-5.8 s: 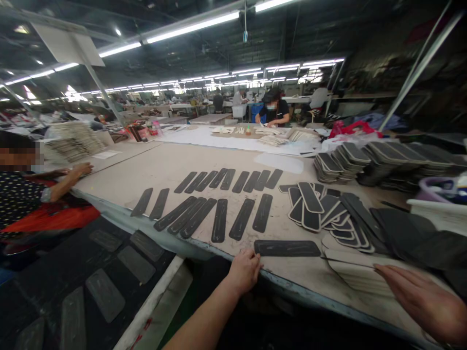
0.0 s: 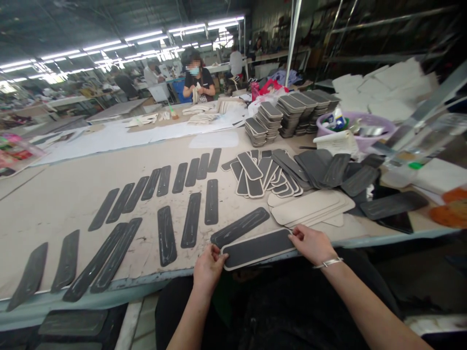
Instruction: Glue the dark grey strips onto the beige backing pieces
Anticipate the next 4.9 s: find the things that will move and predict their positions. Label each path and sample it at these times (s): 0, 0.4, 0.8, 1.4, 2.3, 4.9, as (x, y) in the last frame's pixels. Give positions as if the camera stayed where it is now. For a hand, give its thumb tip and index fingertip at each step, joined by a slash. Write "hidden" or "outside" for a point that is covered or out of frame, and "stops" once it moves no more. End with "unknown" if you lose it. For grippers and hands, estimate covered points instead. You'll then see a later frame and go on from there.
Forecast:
dark grey strip: (258, 248) (253, 249) (255, 249) (261, 245) (262, 260) (264, 173)
beige backing piece: (258, 250) (253, 251) (256, 250) (261, 248) (262, 264) (264, 174)
left hand: (224, 254)/(219, 255) (224, 254)/(218, 254) (224, 254)/(218, 255) (258, 279)/(251, 251) (228, 278)/(238, 264) (249, 272)/(254, 269)
right hand: (292, 236)/(295, 238) (279, 247)/(275, 232) (268, 262)/(262, 239) (279, 257)/(276, 235) (284, 266)/(281, 251) (285, 196)/(283, 181)

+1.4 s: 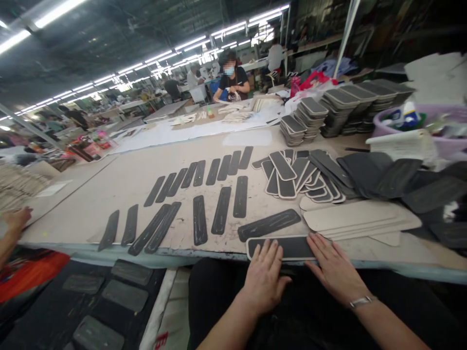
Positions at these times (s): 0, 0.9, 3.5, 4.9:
dark grey strip: (287, 248) (287, 263) (297, 174) (297, 174)
beige backing piece: (287, 249) (288, 265) (297, 175) (297, 175)
left hand: (283, 277)/(278, 249) (253, 268)/(264, 257) (274, 268)/(280, 267) (146, 264)/(146, 256)
right hand: (307, 262)/(306, 239) (313, 272)/(311, 257) (322, 200)/(321, 184) unknown

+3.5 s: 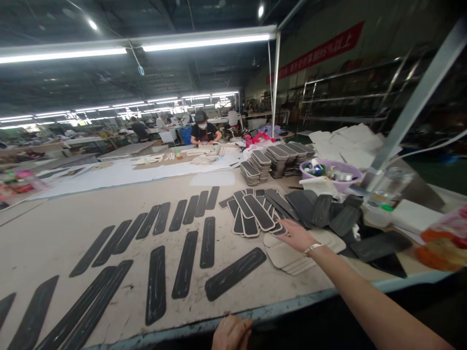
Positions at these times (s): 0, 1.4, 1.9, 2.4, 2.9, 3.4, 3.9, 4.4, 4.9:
dark grey strip: (98, 305) (88, 315) (86, 314) (182, 322) (265, 327) (271, 296) (268, 299) stops
beige backing piece: (303, 248) hidden (272, 299) stops
left hand: (247, 329)/(253, 325) outside outside outside (222, 336)/(217, 335) (232, 297)/(226, 290) (230, 303)/(226, 298) (230, 306)/(226, 300) (229, 302)/(227, 300)

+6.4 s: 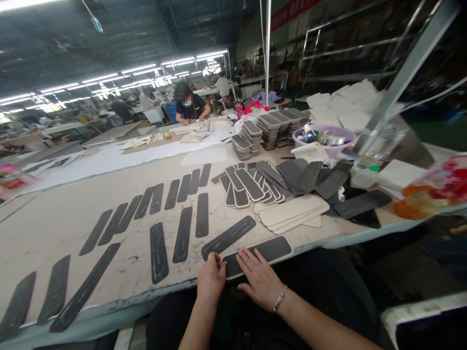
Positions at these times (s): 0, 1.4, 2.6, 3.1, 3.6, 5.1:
dark grey strip: (259, 255) (266, 252) (254, 169) stops
dark grey strip: (158, 252) (158, 252) (158, 252) (158, 252) (158, 252) (252, 262)
beige backing piece: (259, 256) (262, 256) (254, 170) stops
beige backing piece: (290, 209) (290, 209) (288, 211) (281, 230) (272, 255) (258, 254)
left hand: (223, 263)/(220, 262) (238, 281)/(235, 257) (211, 268)/(213, 254) (183, 279)/(184, 271) (158, 284)/(161, 285) (216, 267)/(215, 271)
right hand: (240, 286)/(234, 257) (285, 261)/(275, 240) (271, 212)/(267, 205) unknown

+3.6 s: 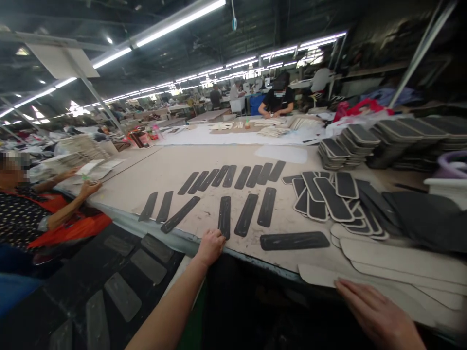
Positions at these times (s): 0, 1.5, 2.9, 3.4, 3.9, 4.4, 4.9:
dark grey strip: (224, 217) (314, 278) (324, 276) (326, 278) (328, 278) (326, 278) (324, 278)
beige backing piece: (358, 289) (361, 277) stops
left hand: (225, 240)/(226, 242) (282, 259)/(277, 261) (286, 260)/(283, 264) (286, 264)/(283, 263) (286, 265)/(280, 254) stops
right hand: (353, 305)/(336, 286) (383, 292)/(376, 291) (386, 287)/(385, 292) (386, 291)/(385, 291) stops

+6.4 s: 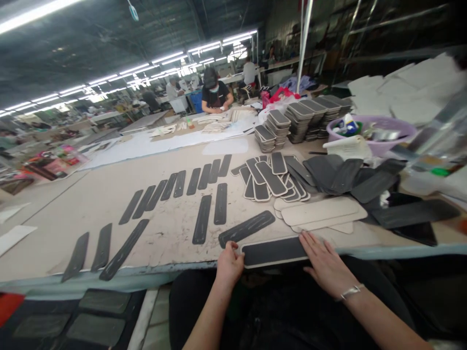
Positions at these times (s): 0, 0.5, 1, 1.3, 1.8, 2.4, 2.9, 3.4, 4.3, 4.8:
dark grey strip: (275, 252) (284, 250) (281, 255) (279, 230) (275, 166) stops
dark grey strip: (247, 227) (247, 227) (247, 227) (247, 227) (247, 227) (247, 227) (246, 229) (243, 230) (255, 254) (254, 250)
beige backing piece: (275, 253) (283, 252) (280, 257) (279, 233) (275, 167) stops
beige backing piece: (321, 211) (321, 211) (321, 211) (321, 211) (321, 211) (323, 213) (279, 252) (252, 250) (253, 246) (253, 246)
left hand: (240, 254)/(238, 248) (288, 280)/(278, 248) (250, 272)/(253, 253) (236, 265)/(227, 244) (233, 257)/(236, 248) (220, 252)/(223, 249) (221, 250)/(222, 252) (209, 245)/(211, 245) (216, 259)/(216, 264) (223, 247)/(220, 249)
right hand: (311, 263)/(300, 237) (311, 264)/(299, 239) (322, 260)/(301, 246) (313, 228)/(300, 213) (292, 205)/(289, 191) (308, 221)/(300, 213) (275, 265)/(261, 258) (254, 258)/(251, 257) (297, 255)/(293, 256) (291, 245)/(294, 256)

